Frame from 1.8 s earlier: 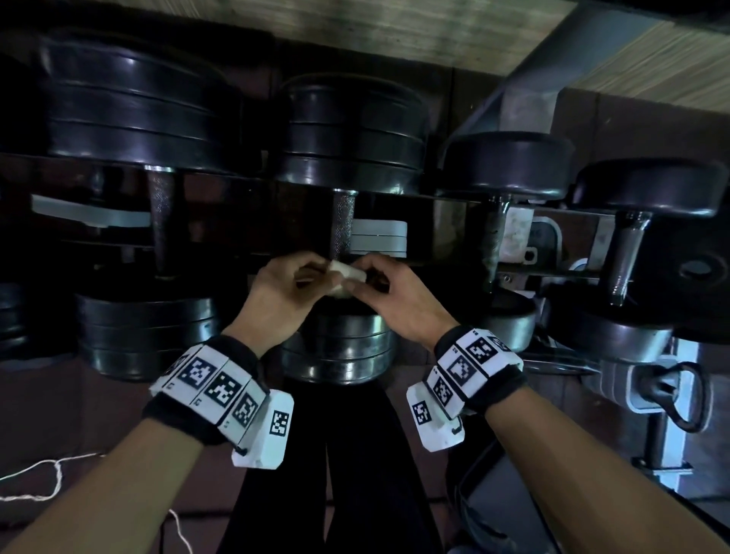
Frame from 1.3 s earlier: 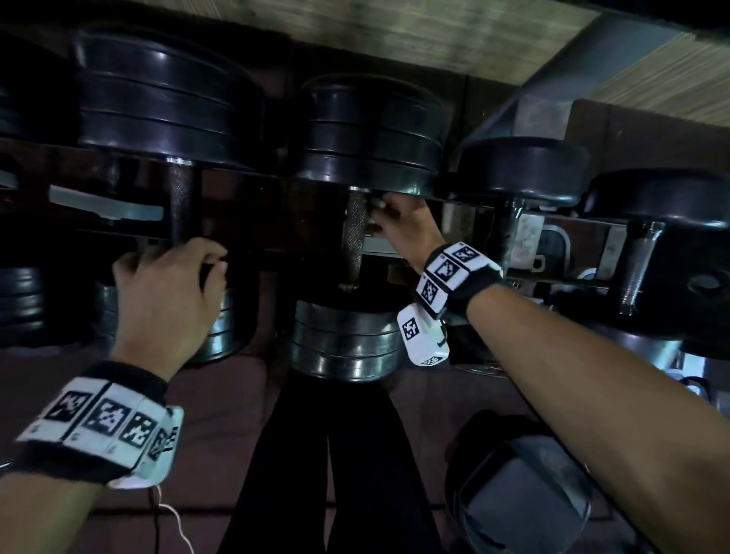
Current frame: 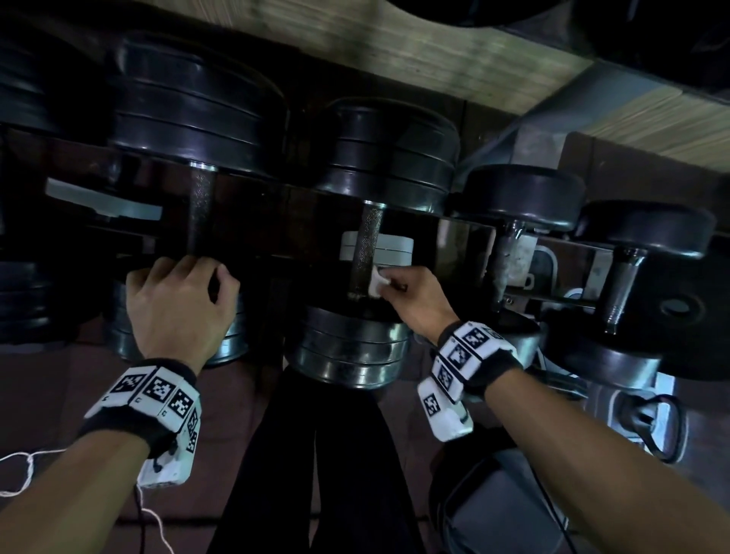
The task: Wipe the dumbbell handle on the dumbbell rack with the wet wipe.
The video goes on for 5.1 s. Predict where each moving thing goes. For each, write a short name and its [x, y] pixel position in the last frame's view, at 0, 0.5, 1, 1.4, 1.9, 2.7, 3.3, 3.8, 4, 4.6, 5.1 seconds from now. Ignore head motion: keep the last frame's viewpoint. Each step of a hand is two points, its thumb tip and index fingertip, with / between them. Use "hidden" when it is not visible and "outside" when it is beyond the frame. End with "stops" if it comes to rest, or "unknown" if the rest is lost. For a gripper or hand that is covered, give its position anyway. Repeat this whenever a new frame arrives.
white wet wipe: [378, 282] [372, 288] [353, 270] [360, 218] [367, 278] [352, 218] [346, 249] [350, 229] [354, 222] [339, 272] [354, 214]
left hand: [213, 264]/[205, 277] [213, 264]/[206, 279] [214, 265]/[208, 279] [216, 265]/[211, 279] [360, 286]/[370, 272] [357, 221]/[355, 220] [350, 258]/[351, 269] [350, 236]/[359, 237] [358, 231]/[365, 233] [338, 285]/[343, 269] [353, 230]/[365, 222]
right hand: [382, 285]/[376, 284] [375, 293]/[369, 288] [364, 280]/[350, 272] [374, 229]/[359, 211] [376, 283]/[373, 268] [471, 309]/[468, 310] stops

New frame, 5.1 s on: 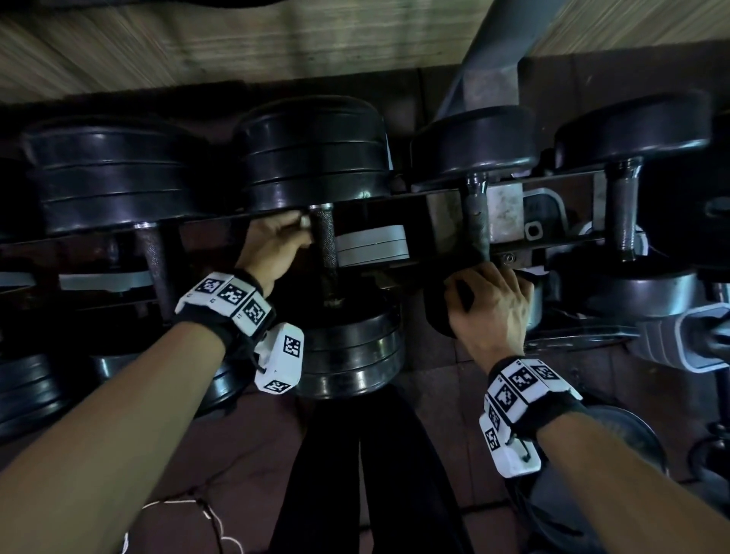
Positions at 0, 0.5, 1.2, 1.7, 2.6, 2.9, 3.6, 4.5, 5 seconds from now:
white wet wipe: [305, 223] [323, 281] hidden hidden hidden hidden hidden hidden hidden
left hand: [310, 239]/[318, 228] [313, 293]/[320, 280] unknown
right hand: [452, 286]/[450, 287] [415, 288]/[408, 282] unknown

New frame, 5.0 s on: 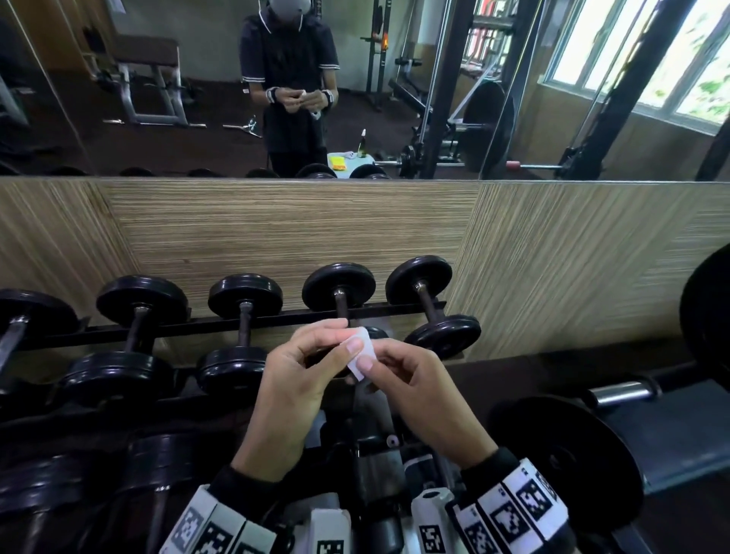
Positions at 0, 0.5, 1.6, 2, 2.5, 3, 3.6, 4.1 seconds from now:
white wet wipe: [360, 352] [348, 401] [372, 500] [373, 507] [385, 501] [363, 505] [376, 501] [364, 507]
left hand: [355, 347]/[357, 341] [336, 404]/[333, 398] [285, 516]/[277, 529] [285, 514]/[278, 528] [282, 516]/[276, 528] [284, 515]/[276, 527] [281, 516]/[274, 528] [360, 504]/[358, 506]
right hand: [363, 358]/[350, 362] [347, 405]/[339, 397] [377, 511]/[381, 515] [375, 508]/[367, 507] [385, 500]/[385, 506] [370, 508]/[365, 511] [373, 506]/[375, 510] [369, 509]/[364, 500]

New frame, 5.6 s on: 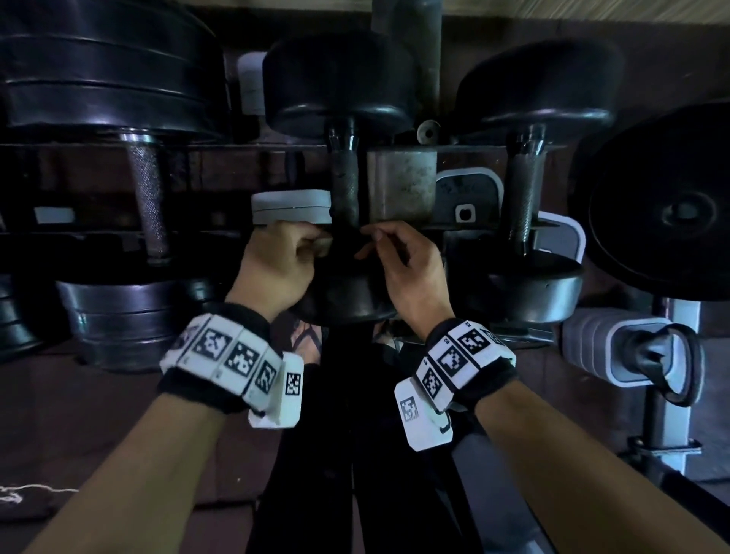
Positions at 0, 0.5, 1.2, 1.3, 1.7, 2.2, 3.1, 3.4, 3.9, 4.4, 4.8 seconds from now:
white wet wipe: [322, 244] [355, 228] [364, 146] [359, 143] [347, 145] [326, 164] [325, 139] [318, 138] [331, 148] [346, 160] [390, 168]
left hand: [312, 246]/[329, 240] [340, 217]/[340, 212] [318, 208]/[317, 200] [318, 209]/[317, 201] [319, 210]/[318, 201] [315, 176]/[303, 153] [327, 139]/[325, 134] [318, 153]/[333, 146] [322, 157]/[336, 149] [339, 150]/[341, 143] [245, 205]/[248, 203]
right hand: [379, 234]/[365, 231] [361, 227]/[368, 222] [369, 145]/[363, 141] [366, 143]/[362, 134] [360, 157]/[344, 137] [337, 162]/[328, 151] [367, 211]/[354, 216] [365, 211]/[354, 221] [362, 215]/[352, 223] [379, 176]/[385, 161] [386, 167]/[381, 169]

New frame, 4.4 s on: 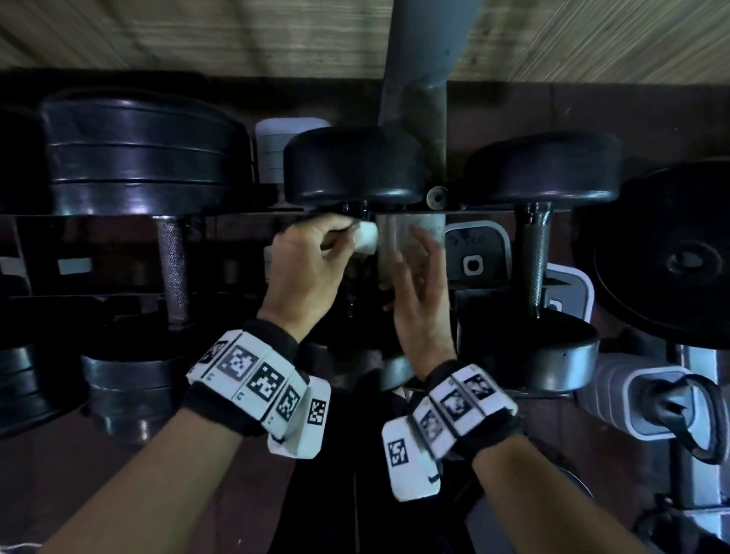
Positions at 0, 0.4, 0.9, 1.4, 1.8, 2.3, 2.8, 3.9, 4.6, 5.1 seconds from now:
white wet wipe: [364, 236] [404, 237] [385, 232] [381, 238] [381, 258] [387, 287] [384, 252] [358, 233] [354, 232] [361, 308]
left hand: [358, 228]/[359, 221] [267, 278]/[269, 273] [228, 314]/[222, 315] [228, 309]/[221, 316] [227, 311]/[219, 320] [226, 312]/[218, 323] [225, 311]/[216, 325] [226, 315]/[218, 327] [227, 311]/[220, 326] [328, 320]/[325, 284]
right hand: [396, 251]/[400, 234] [400, 236]/[395, 237] [379, 235]/[371, 241] [380, 246]/[372, 252] [378, 267]/[373, 276] [383, 290]/[375, 298] [384, 249]/[378, 248] [362, 240]/[353, 232] [362, 241]/[349, 233] [366, 309]/[349, 305]

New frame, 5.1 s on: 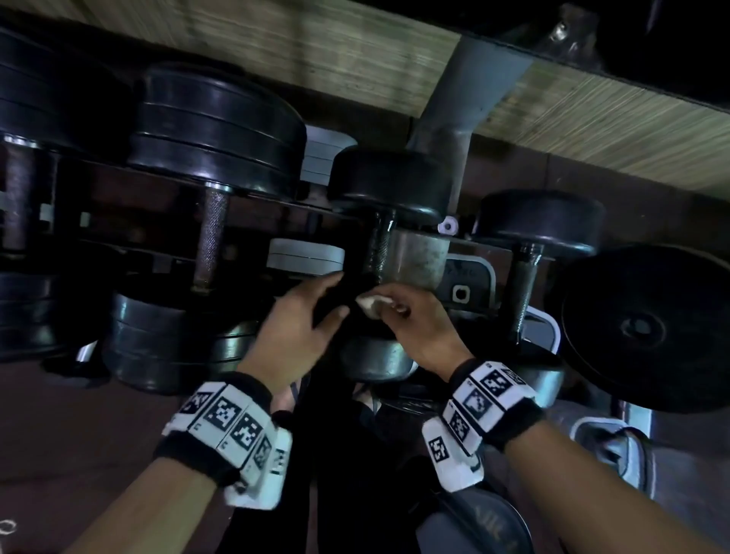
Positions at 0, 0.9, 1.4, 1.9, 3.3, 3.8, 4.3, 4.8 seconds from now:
white wet wipe: [373, 304] [354, 276] [349, 278] [350, 278] [354, 262] [350, 281] [347, 289] [358, 230]
left hand: [346, 307]/[348, 276] [354, 274]/[356, 280] [352, 273]/[354, 273] [356, 282]/[360, 288] [353, 266]/[362, 264] [349, 283]/[356, 280] [351, 287]/[359, 292] [362, 233]/[368, 229]
right hand: [377, 306]/[363, 298] [530, 333]/[516, 331] [529, 334]/[518, 335] stops

